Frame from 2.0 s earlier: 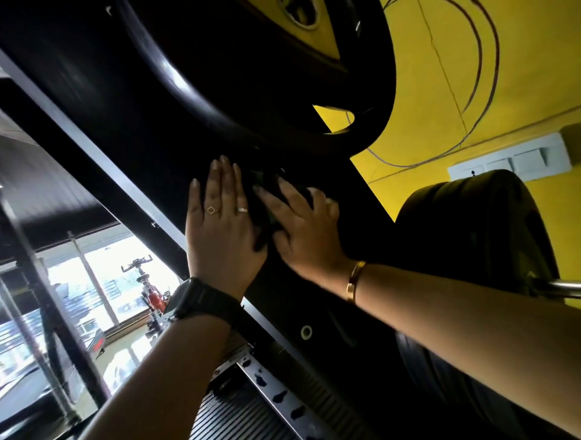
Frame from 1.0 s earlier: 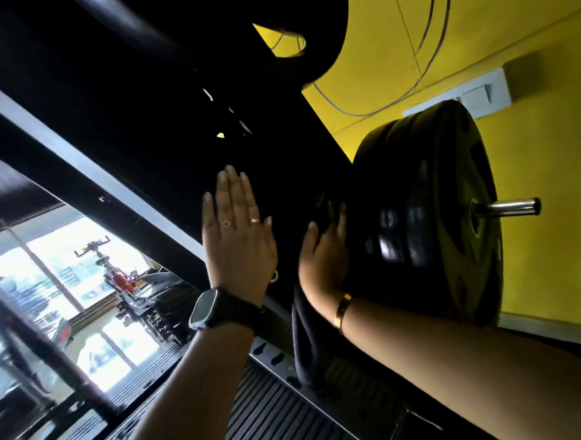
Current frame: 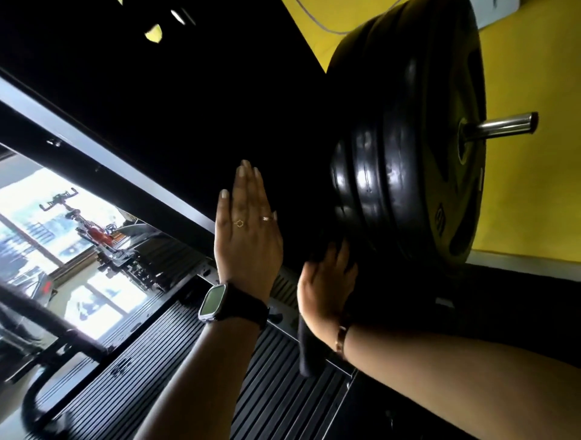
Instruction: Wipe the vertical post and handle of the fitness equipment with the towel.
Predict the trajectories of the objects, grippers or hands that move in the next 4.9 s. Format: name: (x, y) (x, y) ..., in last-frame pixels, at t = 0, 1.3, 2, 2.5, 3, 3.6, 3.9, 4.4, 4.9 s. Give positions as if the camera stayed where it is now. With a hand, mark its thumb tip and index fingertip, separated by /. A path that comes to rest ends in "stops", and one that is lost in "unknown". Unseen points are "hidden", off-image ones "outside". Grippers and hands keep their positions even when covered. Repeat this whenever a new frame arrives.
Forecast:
dark grey and green towel: (311, 345) (377, 372) (390, 363) (387, 282) (404, 325) (410, 302) (423, 336) (404, 308) (402, 316)
left hand: (276, 206)/(253, 166) (330, 253)/(312, 226) (343, 272)/(332, 247) (374, 281)/(361, 254) (382, 281)/(381, 253) (393, 294)/(400, 265) (391, 292)/(399, 264) (395, 290)/(397, 263) (396, 290)/(394, 262)
right hand: (310, 257)/(324, 243) (364, 295)/(371, 271) (379, 309)/(379, 289) (385, 288)/(394, 268) (391, 271)/(390, 258) (395, 256)/(392, 250) (421, 285)/(428, 275) (392, 319)/(398, 296) (382, 326)/(402, 301)

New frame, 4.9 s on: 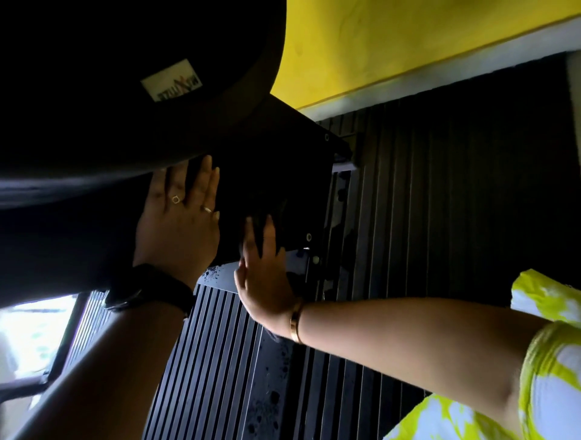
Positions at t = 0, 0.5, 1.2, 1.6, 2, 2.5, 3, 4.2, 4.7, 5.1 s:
dark grey and green towel: (261, 231) (269, 278) (294, 275) (294, 239) (350, 255) (488, 253) hidden hidden hidden hidden
left hand: (222, 206)/(211, 161) (224, 210)/(217, 160) (223, 209)/(218, 159) (217, 206)/(205, 161) (298, 223)/(290, 189) (436, 290)/(409, 249) unknown
right hand: (241, 257)/(250, 212) (247, 215)/(249, 176) (275, 228)/(281, 188) (311, 253)/(294, 224) (352, 274)/(354, 274) (502, 310)/(488, 298) unknown

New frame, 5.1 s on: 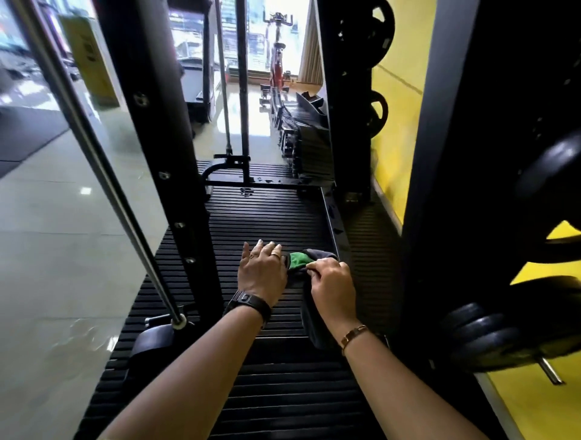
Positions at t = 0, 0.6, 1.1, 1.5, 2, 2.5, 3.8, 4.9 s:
dark grey and green towel: (306, 268) (264, 242) (260, 176) (255, 58) outside outside outside outside
left hand: (284, 253)/(278, 240) (240, 230)/(235, 213) (232, 155)/(217, 151) outside outside outside unknown
right hand: (313, 276)/(309, 269) (269, 249)/(265, 240) (264, 165)/(258, 163) (271, 17)/(260, 9) outside outside unknown

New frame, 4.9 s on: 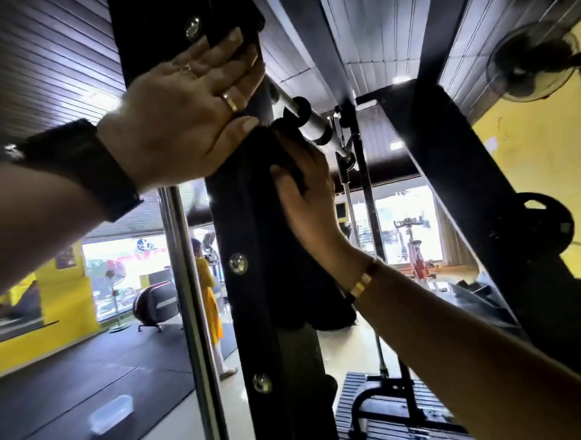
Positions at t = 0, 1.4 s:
dark grey and green towel: (286, 231) (303, 315)
left hand: (238, 109)/(243, 58) (244, 217)/(262, 191)
right hand: (275, 164)/(277, 128) (283, 345)/(293, 292)

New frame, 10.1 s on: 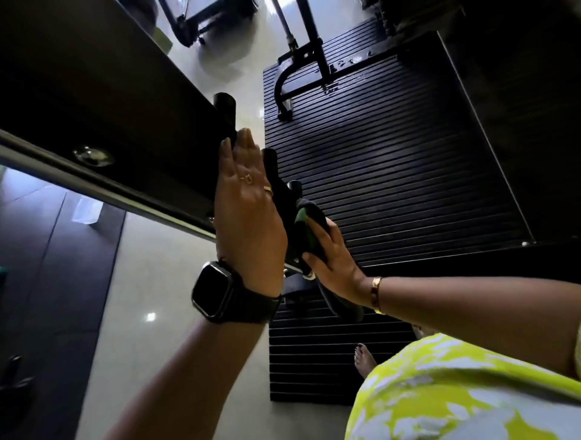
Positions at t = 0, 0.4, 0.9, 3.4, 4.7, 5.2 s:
dark grey and green towel: (311, 236) (312, 248) (314, 227) (342, 259) (348, 254) (354, 264)
left hand: (281, 197)/(264, 136) (287, 201)/(268, 147) (300, 222)/(287, 177) unknown
right hand: (303, 253)/(303, 212) (305, 268)/(303, 226) (311, 255)/(303, 208) (339, 275)/(338, 245) (349, 264)/(351, 248) (357, 274)/(357, 262)

